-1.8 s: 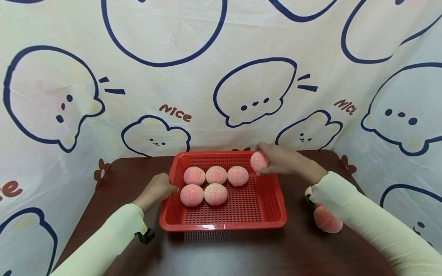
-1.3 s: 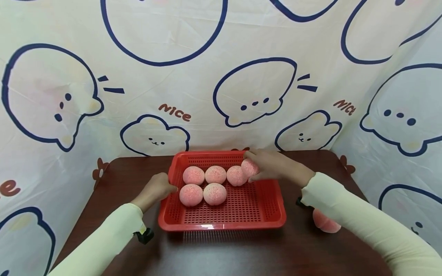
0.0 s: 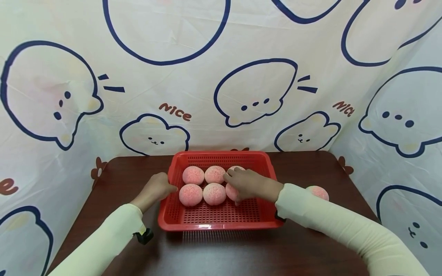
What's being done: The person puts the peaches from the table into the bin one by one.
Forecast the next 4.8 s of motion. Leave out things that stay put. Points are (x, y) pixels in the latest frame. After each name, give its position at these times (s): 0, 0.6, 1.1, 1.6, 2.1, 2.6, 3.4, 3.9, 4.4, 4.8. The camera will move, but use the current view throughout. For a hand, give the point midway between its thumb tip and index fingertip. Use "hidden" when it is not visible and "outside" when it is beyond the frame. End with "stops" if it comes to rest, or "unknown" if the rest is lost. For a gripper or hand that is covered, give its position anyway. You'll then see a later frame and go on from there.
pink and yellow peach: (317, 194) (317, 194) (317, 194) (317, 194) (317, 194) (317, 194) (312, 194) (311, 193) (312, 194) (309, 187)
right hand: (224, 192) (223, 194) (226, 197) (225, 194) (246, 178) (294, 178) (305, 201) (303, 200) (303, 198) (300, 187)

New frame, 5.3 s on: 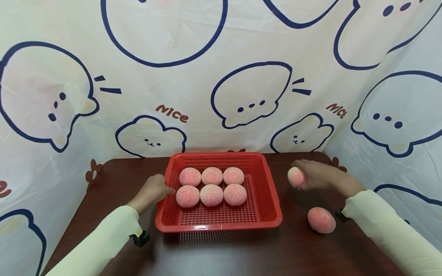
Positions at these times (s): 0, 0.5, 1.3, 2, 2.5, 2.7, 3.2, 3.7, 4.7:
pink and yellow peach: (297, 177) (290, 170) (263, 162) (235, 169) (219, 178) (213, 183) (202, 196) (200, 194) (194, 213)
right hand: (288, 181) (281, 173) (253, 165) (226, 173) (211, 182) (204, 186) (194, 196) (192, 195) (185, 209)

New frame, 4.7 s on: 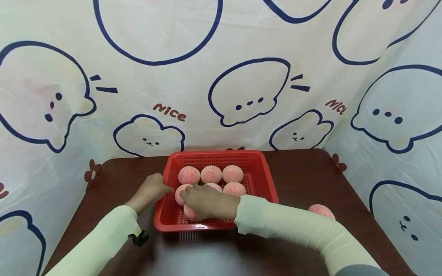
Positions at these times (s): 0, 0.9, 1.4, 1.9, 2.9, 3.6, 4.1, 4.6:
pink peach: (322, 212) (322, 212) (322, 212) (322, 212) (322, 212) (319, 215) (316, 203) (298, 186)
right hand: (184, 209) (182, 218) (178, 216) (179, 216) (293, 195) (309, 214) (309, 203) (290, 186)

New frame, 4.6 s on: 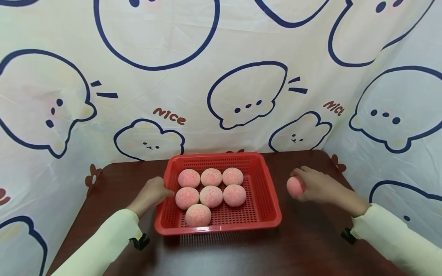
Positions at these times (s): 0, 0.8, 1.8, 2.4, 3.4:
pink peach: (296, 187) (271, 176) (237, 191) (222, 206) (220, 215)
right hand: (289, 188) (262, 177) (230, 192) (214, 207) (209, 216)

